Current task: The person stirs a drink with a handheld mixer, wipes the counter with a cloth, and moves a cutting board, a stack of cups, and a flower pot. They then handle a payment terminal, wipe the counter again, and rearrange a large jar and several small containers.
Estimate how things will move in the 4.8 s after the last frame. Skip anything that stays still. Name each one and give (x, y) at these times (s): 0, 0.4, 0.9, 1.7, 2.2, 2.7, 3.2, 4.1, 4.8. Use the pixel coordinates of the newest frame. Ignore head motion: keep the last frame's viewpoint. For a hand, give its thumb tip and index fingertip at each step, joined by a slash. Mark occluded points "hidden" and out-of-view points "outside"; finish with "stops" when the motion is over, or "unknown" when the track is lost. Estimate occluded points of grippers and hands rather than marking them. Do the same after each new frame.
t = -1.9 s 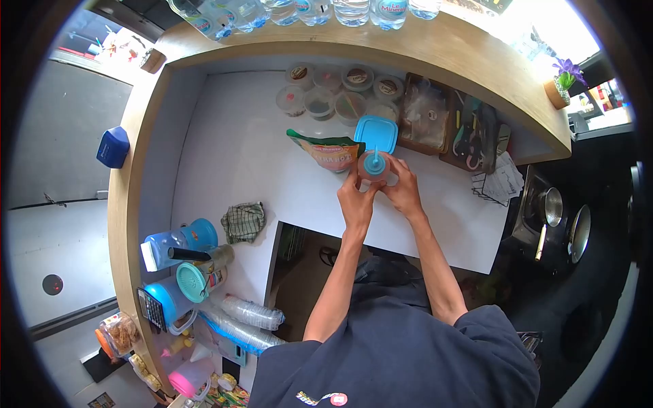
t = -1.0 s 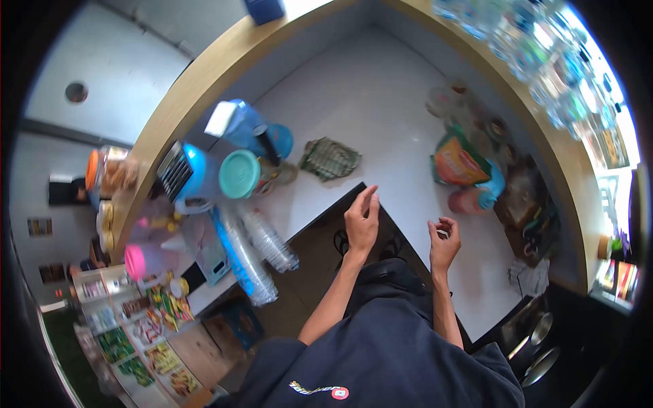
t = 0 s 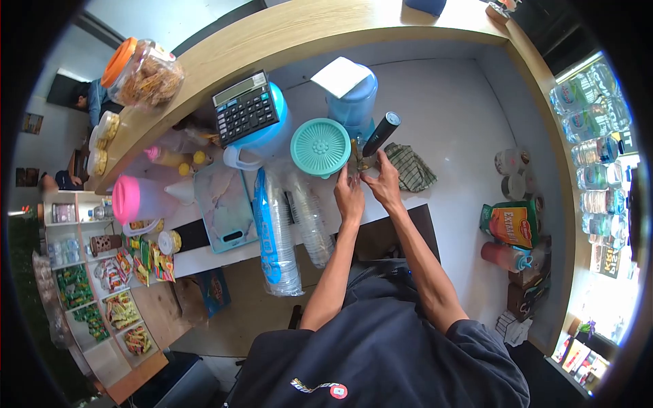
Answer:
glass mug holding a black hand mixer and spoons: (363, 159) (365, 161) (408, 176) (510, 295) (519, 304) (519, 289) (516, 284) stops
left hand: (359, 173)/(347, 161) (364, 173)/(349, 160) (402, 194)/(391, 168) (497, 306)/(509, 278) (507, 312)/(520, 291) (508, 293)/(518, 271) (504, 287)/(512, 265) (502, 286)/(507, 264) (498, 285)/(496, 271)
right hand: (362, 173)/(374, 146) (361, 174)/(375, 147) (396, 190)/(422, 169) (488, 296)/(513, 290) (500, 300)/(517, 298) (504, 284)/(520, 283) (499, 278)/(514, 277) stops

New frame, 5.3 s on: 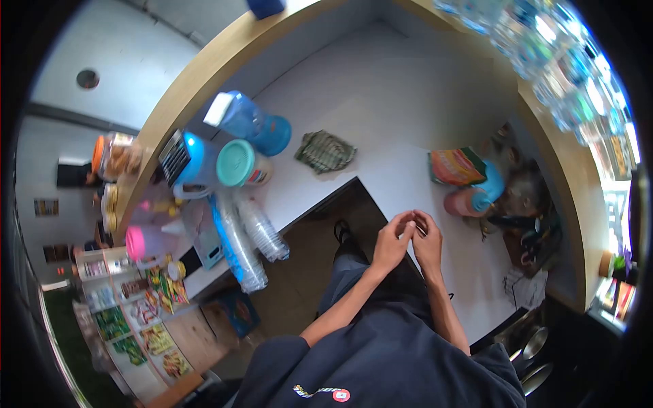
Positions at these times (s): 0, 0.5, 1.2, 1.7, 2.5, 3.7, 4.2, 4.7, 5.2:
round container with teal lid: (241, 164) (241, 164) (243, 165) (265, 162) (418, 83) (473, 122) (468, 126) (462, 133) (463, 142)
left hand: (412, 223)/(410, 213) (238, 189)/(229, 188) (228, 177)/(219, 175) (248, 177)/(235, 169) (395, 78)/(380, 60) (462, 103)/(459, 91) (453, 105)/(452, 95) (449, 112)/(450, 103) (451, 121)/(452, 112)
right hand: (410, 224)/(415, 210) (262, 167)/(268, 156) (247, 155)/(253, 143) (279, 153)/(285, 139) (450, 95)/(460, 89) (489, 139)/(499, 146) (485, 144)/(493, 149) (476, 153)/(486, 157) (476, 164)/(484, 168)

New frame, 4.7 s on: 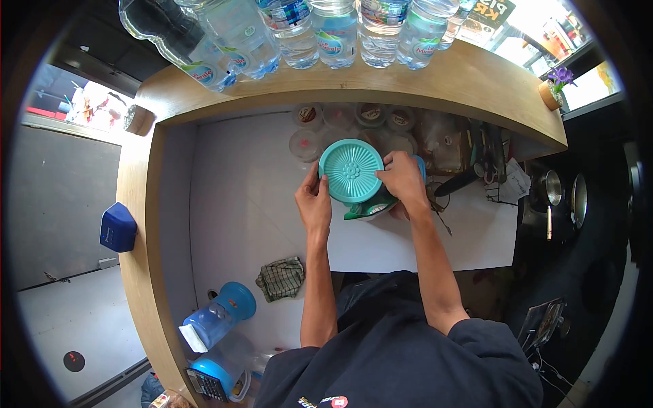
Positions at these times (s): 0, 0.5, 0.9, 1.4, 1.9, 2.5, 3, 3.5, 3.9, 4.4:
left hand: (326, 175)/(317, 162) (333, 173)/(326, 161) (326, 175)/(322, 165) (351, 220)/(350, 217) (335, 205)/(334, 200) (322, 197)/(330, 180) (322, 197)/(332, 183) (312, 285)/(324, 269) (320, 348)/(321, 336) (309, 388)/(305, 382)
right hand: (377, 174)/(387, 164) (385, 175)/(393, 167) (381, 170)/(391, 171) (394, 200)/(398, 192) (396, 212)/(394, 204) (383, 182)/(380, 178) (387, 185)/(386, 180) (387, 232)/(383, 224) (335, 318)/(336, 313) (306, 377)/(295, 365)

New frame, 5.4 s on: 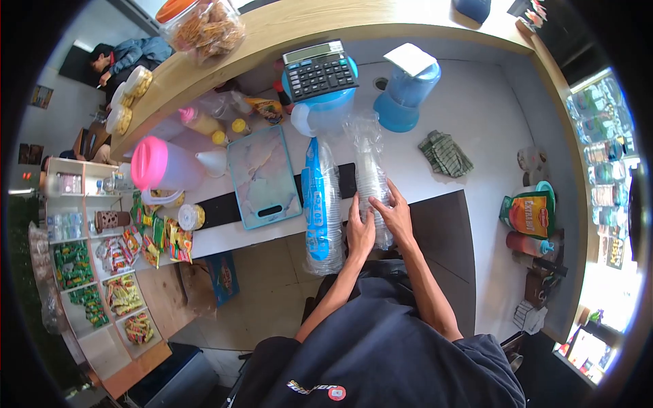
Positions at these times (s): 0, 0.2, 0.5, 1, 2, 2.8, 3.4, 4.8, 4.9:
stack of plastic cups in clear sleeve: (371, 182) (391, 178) (441, 168) (506, 112) (487, 72) (479, 68) stops
left hand: (370, 208)/(357, 194) (385, 210)/(372, 192) (425, 201)/(415, 178) (494, 126)/(484, 108) (487, 72)/(485, 64) (499, 81)/(493, 76) (425, 157)/(418, 140) (315, 231)/(303, 218) (316, 234)/(303, 221)
right hand: (371, 198)/(387, 180) (388, 200)/(405, 184) (430, 191)/(445, 181) (504, 119)/(505, 120) (490, 73)/(492, 81) (502, 89)/(502, 91) (474, 136)/(475, 119) (319, 228)/(337, 194) (320, 231)/(340, 198)

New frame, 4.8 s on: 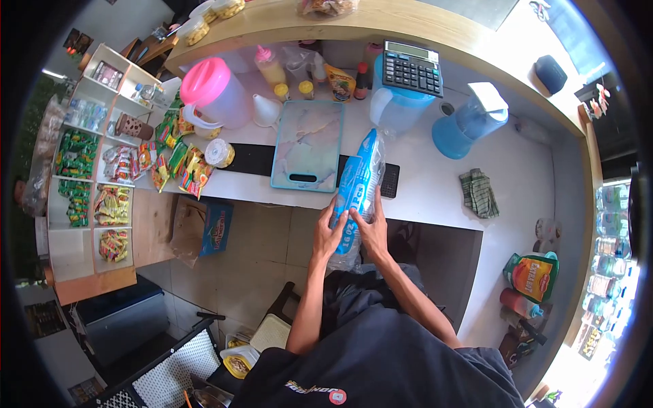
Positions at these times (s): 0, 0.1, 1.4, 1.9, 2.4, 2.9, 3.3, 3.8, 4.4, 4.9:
stack of plastic cups in blue-labelled sleeve: (357, 196) (357, 198) (545, 177) (545, 160) (539, 155) stops
left hand: (346, 211)/(337, 196) (346, 215)/(337, 198) (544, 191)/(545, 160) (547, 171)/(547, 147) (541, 164)/(539, 144) (542, 162)/(543, 144) (539, 188)/(539, 174) (453, 180)/(452, 177) (349, 183)/(351, 178) (283, 176)/(273, 170)
right hand: (352, 210)/(378, 187) (352, 214)/(380, 191) (552, 182)/(552, 187) (553, 161)/(552, 172) (547, 156)/(545, 165) (542, 157)/(541, 166) (542, 166)/(541, 175) (509, 170)/(513, 169) (435, 177)/(430, 175) (333, 173)/(346, 161)

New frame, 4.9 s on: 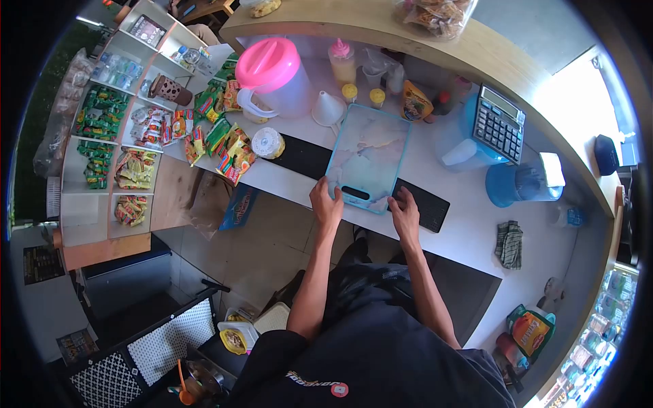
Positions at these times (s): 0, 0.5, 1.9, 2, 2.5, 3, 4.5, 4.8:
blue-edged marbled cutting board: (368, 157) (367, 158) (384, 224) (393, 239) (457, 330) (478, 396) outside outside
left hand: (336, 187)/(326, 177) (324, 176)/(324, 170) (367, 284)/(369, 264) (379, 305)/(382, 282) (424, 382)/(438, 359) outside/(466, 407) outside outside
right hand: (390, 198)/(403, 187) (391, 194)/(397, 187) (420, 256)/(422, 246) (424, 269)/(424, 260) (441, 348)/(446, 338) (450, 401)/(451, 395) outside outside

